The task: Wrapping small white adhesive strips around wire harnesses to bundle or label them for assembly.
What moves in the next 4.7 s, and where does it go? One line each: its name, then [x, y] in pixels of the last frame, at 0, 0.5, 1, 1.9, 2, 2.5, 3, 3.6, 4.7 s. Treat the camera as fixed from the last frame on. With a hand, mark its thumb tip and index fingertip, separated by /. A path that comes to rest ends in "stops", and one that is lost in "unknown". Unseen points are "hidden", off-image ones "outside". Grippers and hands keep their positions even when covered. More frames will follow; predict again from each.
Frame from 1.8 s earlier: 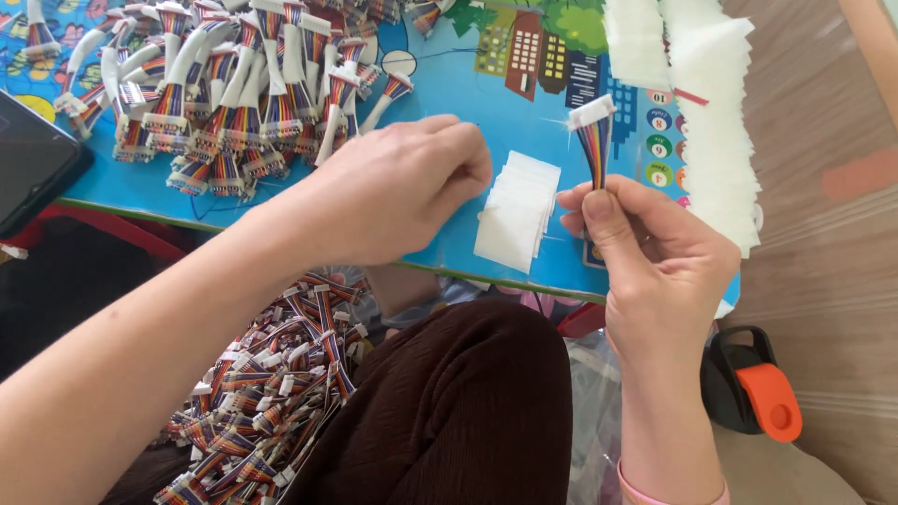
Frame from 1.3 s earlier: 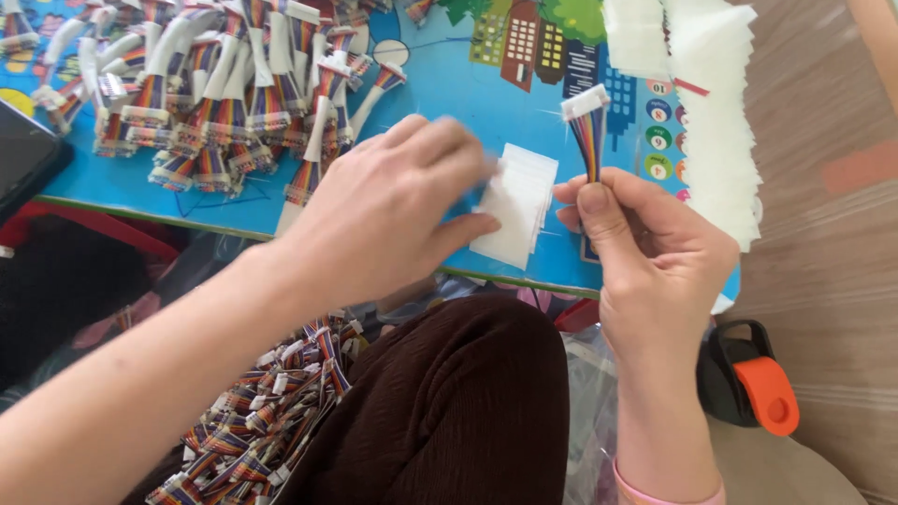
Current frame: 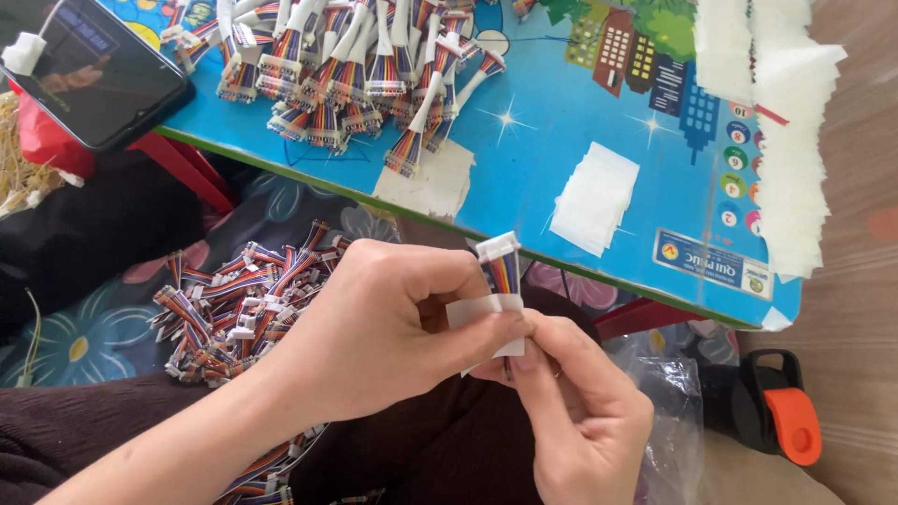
multicolored wire harness: [505, 302] [502, 316] [480, 376] [443, 386] [432, 389] [458, 367] [386, 6] hidden hidden
white adhesive strip: [485, 323] [490, 320] [475, 361] [437, 386] [433, 390] [458, 366] hidden hidden hidden
left hand: [511, 323]/[467, 340] [465, 272]/[437, 398] [450, 389]/[426, 390] [416, 387]/[418, 379] [420, 394]/[412, 390] [425, 370]/[431, 365] [376, 37]/[379, 34] [280, 333]/[267, 337] [549, 211]/[544, 217]
right hand: [521, 357]/[506, 318] [517, 355]/[533, 351] [482, 398]/[509, 387] [447, 417]/[450, 381] [452, 405]/[448, 382] [472, 387]/[460, 352] [462, 376]/[475, 314] [477, 353]/[475, 327] [700, 276]/[697, 278]

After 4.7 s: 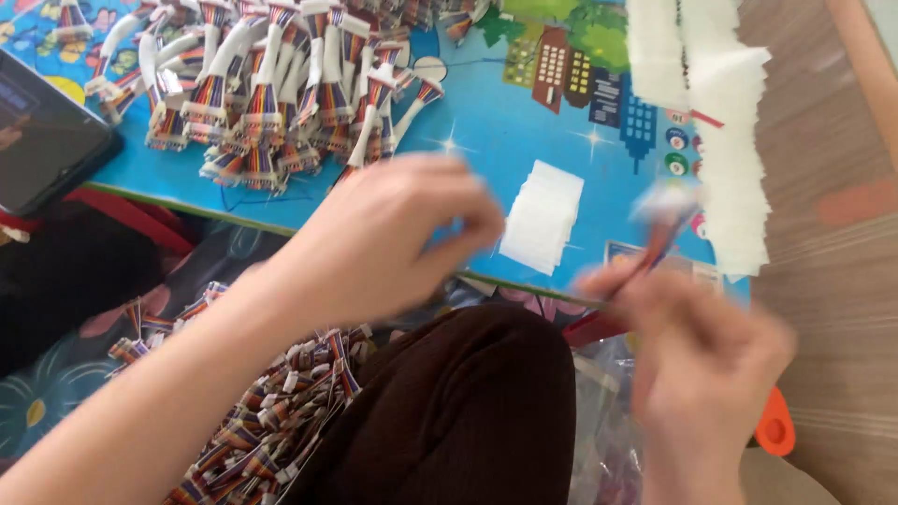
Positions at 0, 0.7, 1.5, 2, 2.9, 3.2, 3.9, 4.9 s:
multicolored wire harness: [648, 252] [682, 184] [661, 187] [530, 297] [430, 317] [428, 333] [399, 399] [391, 412]
white adhesive strip: [532, 241] [532, 241] [558, 237] [462, 350] [414, 331] [426, 345] [417, 378] [408, 409]
left hand: [480, 236]/[475, 242] [558, 217]/[538, 217] [564, 272]/[563, 267] [471, 368]/[434, 170] [434, 348]/[392, 373] [409, 295]/[417, 338] [366, 418]/[366, 418] [360, 433]/[358, 422]
right hand: [635, 292]/[630, 295] [668, 215]/[677, 195] [650, 209]/[643, 196] [545, 329]/[511, 325] [459, 367]/[455, 339] [460, 375]/[459, 351] [423, 416]/[439, 385] [430, 418]/[409, 399]

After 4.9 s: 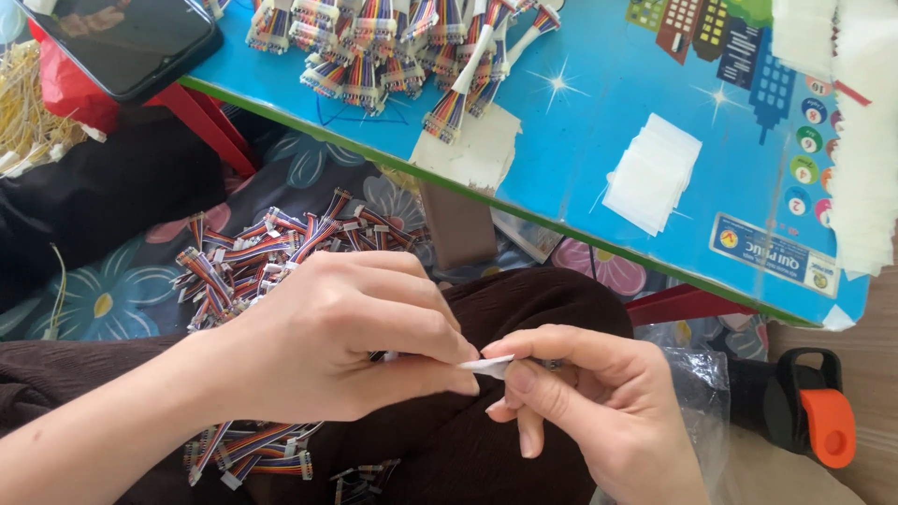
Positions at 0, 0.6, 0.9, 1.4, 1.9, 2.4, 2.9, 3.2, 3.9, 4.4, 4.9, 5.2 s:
multicolored wire harness: [484, 365] [479, 365] [465, 367] [478, 356] [547, 285] hidden hidden hidden hidden hidden hidden hidden
white adhesive strip: [487, 366] [477, 365] [465, 367] [478, 356] [547, 285] hidden hidden hidden hidden hidden hidden hidden
multicolored wire harness: hidden hidden hidden hidden hidden hidden [346, 363] [401, 367] outside [881, 153] [853, 155] [846, 153]
left hand: [461, 381]/[462, 369] [462, 369]/[467, 348] [453, 363]/[429, 369] [481, 358]/[433, 364] [532, 305]/[523, 331] [374, 281]/[355, 281] [359, 318]/[378, 300] [389, 350]/[422, 278] [673, 169]/[673, 165] [700, 186]/[706, 189] [722, 178]/[708, 189] [699, 194]/[680, 198]
right hand: [517, 377]/[494, 355] [496, 389]/[488, 363] [482, 377]/[472, 360] [491, 360]/[490, 345] [532, 334]/[476, 351] [513, 299]/[475, 273] [414, 338]/[394, 296] [419, 378]/[379, 374] [870, 187]/[856, 173] [858, 180]/[861, 160] [835, 180]/[825, 166] [825, 181]/[820, 166]

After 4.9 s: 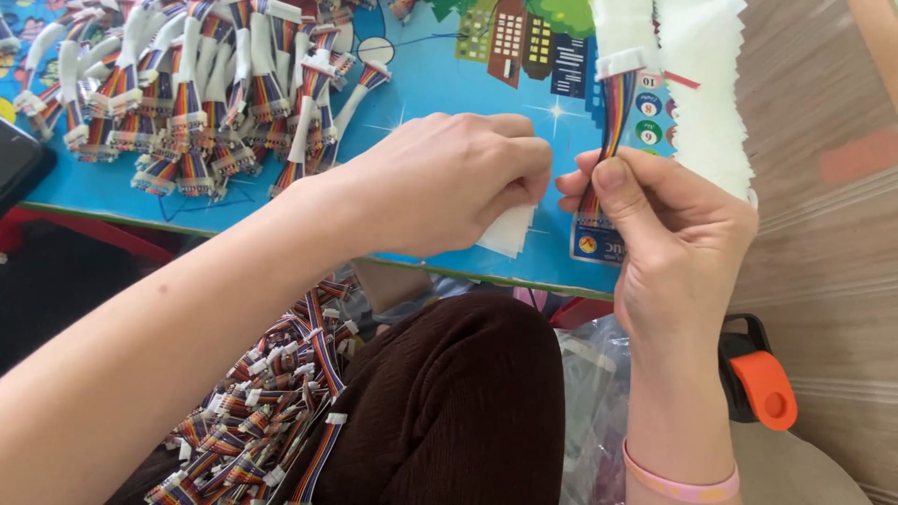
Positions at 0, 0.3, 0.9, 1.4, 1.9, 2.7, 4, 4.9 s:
multicolored wire harness: [609, 144] [603, 144] [592, 142] [604, 140] [421, 341] [328, 347] [297, 453] [279, 450]
white adhesive strip: [508, 229] [508, 229] [503, 228] [374, 293] [330, 384] [281, 374] [307, 451] [285, 448]
left hand: [522, 186]/[515, 198] [507, 204]/[496, 211] [514, 196]/[513, 190] [369, 264]/[351, 253] [294, 388]/[305, 378] [314, 385]/[289, 410] [258, 480]/[242, 480] [254, 475]/[247, 455]
right hand: [601, 171]/[594, 158] [593, 174]/[591, 159] [588, 171]/[579, 156] [593, 167]/[587, 152] [439, 364]/[402, 360] [363, 404]/[361, 379] [343, 455]/[331, 440] [298, 479]/[289, 452]

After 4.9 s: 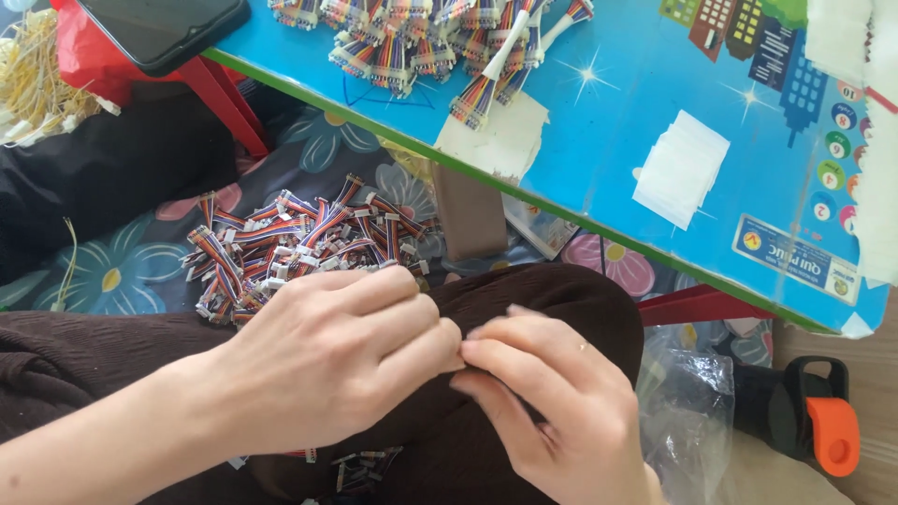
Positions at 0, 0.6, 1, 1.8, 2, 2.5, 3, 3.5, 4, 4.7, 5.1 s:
multicolored wire harness: [462, 351] [398, 32] hidden hidden hidden hidden hidden hidden hidden hidden hidden
white adhesive strip: [462, 351] [398, 39] hidden hidden hidden hidden hidden hidden hidden hidden hidden
multicolored wire harness: [379, 389] [379, 389] [395, 383] [440, 297] [464, 344] [577, 305] [576, 364] outside [873, 141] [800, 182] [672, 257]
white adhesive strip: hidden hidden hidden hidden hidden hidden hidden [705, 199] [707, 195] [673, 286] [580, 281]
left hand: [446, 365]/[444, 345] [418, 14]/[378, 43] [446, 27]/[439, 59] [433, 292]/[445, 292] [460, 341]/[472, 338] [623, 264]/[630, 294] [601, 371]/[598, 368] [678, 157]/[675, 153] [691, 160]/[677, 145] [685, 277]/[669, 241] [555, 291]/[554, 298]
right hand: [458, 383]/[469, 355] [397, 347]/[414, 322] [411, 374]/[411, 356] [462, 307]/[438, 303] [471, 343]/[437, 327] [576, 349]/[563, 326] [592, 392]/[573, 404] [886, 168]/outside [850, 162]/[865, 140] [783, 226]/[768, 201] [687, 289]/[654, 269]

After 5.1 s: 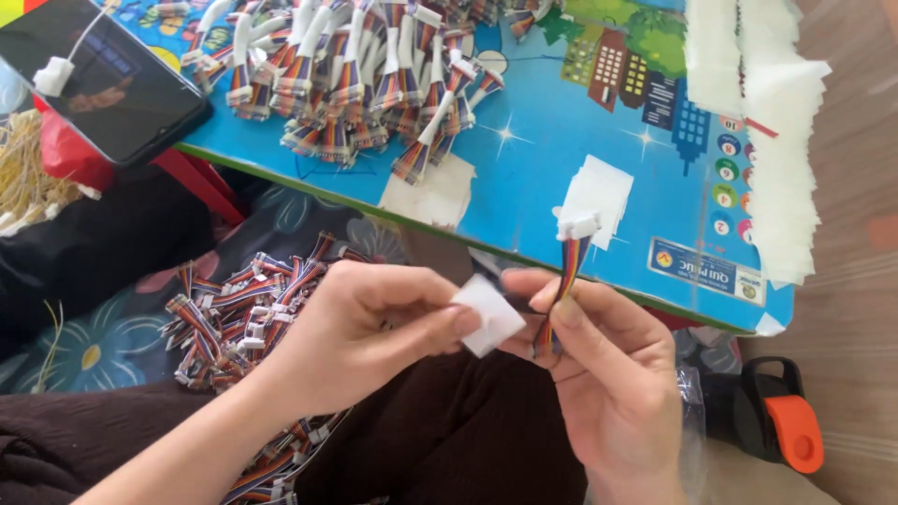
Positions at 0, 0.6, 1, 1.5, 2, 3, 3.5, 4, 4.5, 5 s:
multicolored wire harness: [565, 285] [478, 302] [452, 306] [439, 355] [433, 371] [415, 369] [412, 371] hidden hidden hidden
white adhesive strip: [485, 314] [455, 321] [458, 324] [451, 333] [445, 371] [418, 370] [414, 372] hidden hidden hidden
multicolored wire harness: hidden hidden hidden hidden hidden hidden hidden hidden [308, 353] [381, 410]
left hand: [461, 325]/[464, 332] [475, 319]/[428, 341] [477, 267]/[457, 293] [423, 374]/[410, 377] [412, 390]/[427, 381] [405, 368]/[391, 366] [404, 388]/[381, 375] unknown
right hand: [572, 311]/[544, 298] [495, 346]/[469, 307] [471, 369]/[479, 350] [459, 386]/[471, 381] [458, 390]/[445, 373] [427, 395]/[426, 369] [436, 382]/[427, 365] [454, 321]/[451, 283] [423, 338]/[414, 324] [386, 398]/[364, 419]

